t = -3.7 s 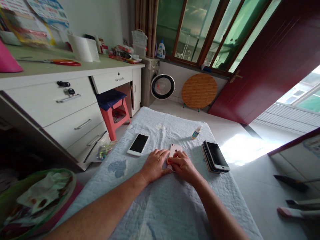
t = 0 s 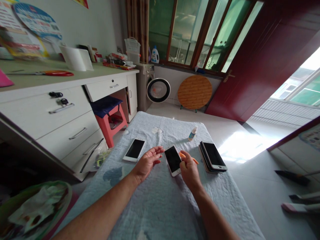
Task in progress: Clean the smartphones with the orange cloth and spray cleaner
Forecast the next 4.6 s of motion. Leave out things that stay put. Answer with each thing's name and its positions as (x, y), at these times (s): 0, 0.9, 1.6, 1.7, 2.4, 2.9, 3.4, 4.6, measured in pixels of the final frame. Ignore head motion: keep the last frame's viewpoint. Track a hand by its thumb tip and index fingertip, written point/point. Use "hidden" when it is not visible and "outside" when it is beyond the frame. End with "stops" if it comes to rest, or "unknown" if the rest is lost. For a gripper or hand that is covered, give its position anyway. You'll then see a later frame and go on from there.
rose-gold smartphone with white front: (173, 160) (169, 161) (175, 160) (181, 156) (214, 152) stops
left hand: (161, 155)/(162, 148) (161, 156)/(161, 148) (160, 154)/(160, 148) (160, 155)/(160, 148) (161, 155)/(160, 148) (161, 156)/(161, 149) (161, 156)/(161, 149) (142, 149)/(137, 139)
right hand: (183, 164)/(180, 153) (166, 167)/(172, 159) (174, 167)/(178, 152) (180, 163)/(185, 149) (210, 154)/(219, 148) (210, 154)/(219, 149) (210, 155)/(219, 149) (185, 157)/(184, 155)

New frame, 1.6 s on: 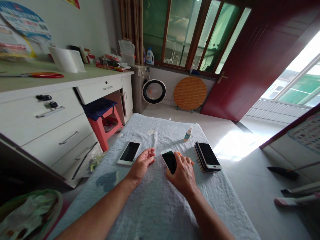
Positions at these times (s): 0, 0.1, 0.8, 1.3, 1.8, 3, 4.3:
rose-gold smartphone with white front: (170, 162) (176, 158) (208, 152) stops
white smartphone: (130, 153) (130, 153) (130, 153) (130, 153) (130, 153) (131, 151) (153, 159)
orange cloth: (186, 159) (186, 159) (186, 159) (186, 159) (186, 159) (181, 159) (178, 160)
left hand: (155, 157)/(155, 150) (156, 157)/(155, 150) (156, 157)/(156, 150) (156, 158)/(156, 151) (156, 158)/(156, 151) (138, 152)/(132, 142) (154, 165)/(158, 150)
right hand: (170, 168)/(173, 153) (175, 164)/(180, 150) (205, 154)/(214, 147) (205, 154)/(214, 148) (205, 155)/(214, 149) (181, 158)/(180, 157) (177, 163)/(174, 158)

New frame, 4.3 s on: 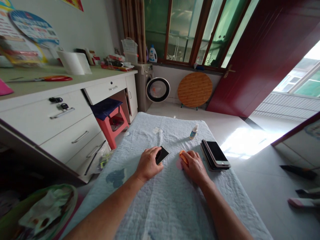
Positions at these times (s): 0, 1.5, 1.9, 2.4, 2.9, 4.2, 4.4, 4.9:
white smartphone: (158, 157) (167, 165) stops
orange cloth: (184, 158) (178, 164) (174, 168) (174, 168) (175, 168) (174, 160) (171, 160) (167, 166)
left hand: (160, 162)/(163, 149) (170, 169)/(173, 158) (171, 167)/(173, 165) (168, 166)/(172, 165) (167, 166)/(172, 163) (170, 183)/(170, 155) stops
right hand: (183, 161)/(180, 156) (179, 159)/(178, 155) (174, 164)/(172, 160) (172, 165)/(173, 164) (171, 177)/(170, 161) (177, 162)/(171, 161) (174, 164)/(167, 164) (169, 169)/(167, 172)

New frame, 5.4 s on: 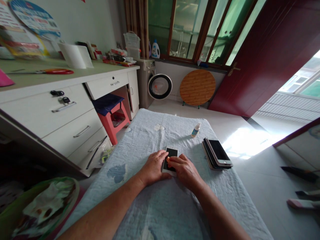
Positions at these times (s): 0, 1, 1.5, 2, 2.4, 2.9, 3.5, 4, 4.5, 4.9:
orange cloth: (170, 161) (173, 156) (174, 159) (178, 149) (172, 151) (177, 148) (177, 147) (169, 145) (179, 146) (170, 145)
right hand: (171, 168)/(166, 166) (175, 163)/(169, 164) (180, 163)/(172, 164) (179, 154)/(174, 151) (175, 159)/(168, 155) (178, 157)/(173, 151) (178, 153)/(173, 150) (170, 153)/(165, 149) (179, 152)/(175, 148) (171, 153)/(166, 147)

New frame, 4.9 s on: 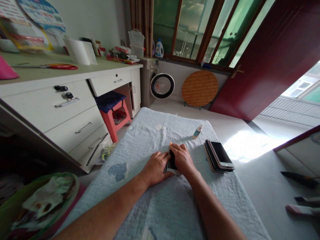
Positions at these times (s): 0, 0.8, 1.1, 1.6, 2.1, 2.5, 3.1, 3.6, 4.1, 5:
orange cloth: (171, 145) (179, 146) (176, 145) (169, 151) (169, 155) (175, 147) (171, 146) (182, 146) (186, 147) (174, 148)
left hand: (174, 175)/(174, 157) (174, 175)/(173, 157) (174, 176)/(173, 158) (173, 175)/(170, 147) (172, 174)/(170, 146) (174, 173)/(173, 159) (175, 173)/(174, 159) (177, 177)/(177, 161) stops
right hand: (173, 153)/(167, 147) (181, 153)/(175, 148) (180, 153)/(173, 147) (176, 159)/(166, 156) (177, 162)/(167, 160) (180, 155)/(172, 150) (172, 154)/(168, 149) (184, 152)/(179, 150) (187, 154)/(182, 151) (175, 156)/(171, 152)

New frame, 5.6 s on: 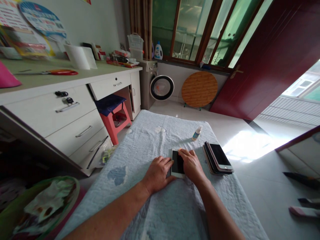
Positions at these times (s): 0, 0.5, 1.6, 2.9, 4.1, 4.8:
orange cloth: (180, 152) (176, 176) (184, 160) (175, 175) (184, 154) (183, 171)
right hand: (184, 159)/(177, 153) (181, 174)/(172, 182) (185, 160)/(179, 162) (178, 175)/(172, 181) (186, 154)/(182, 155) (185, 171)/(182, 173)

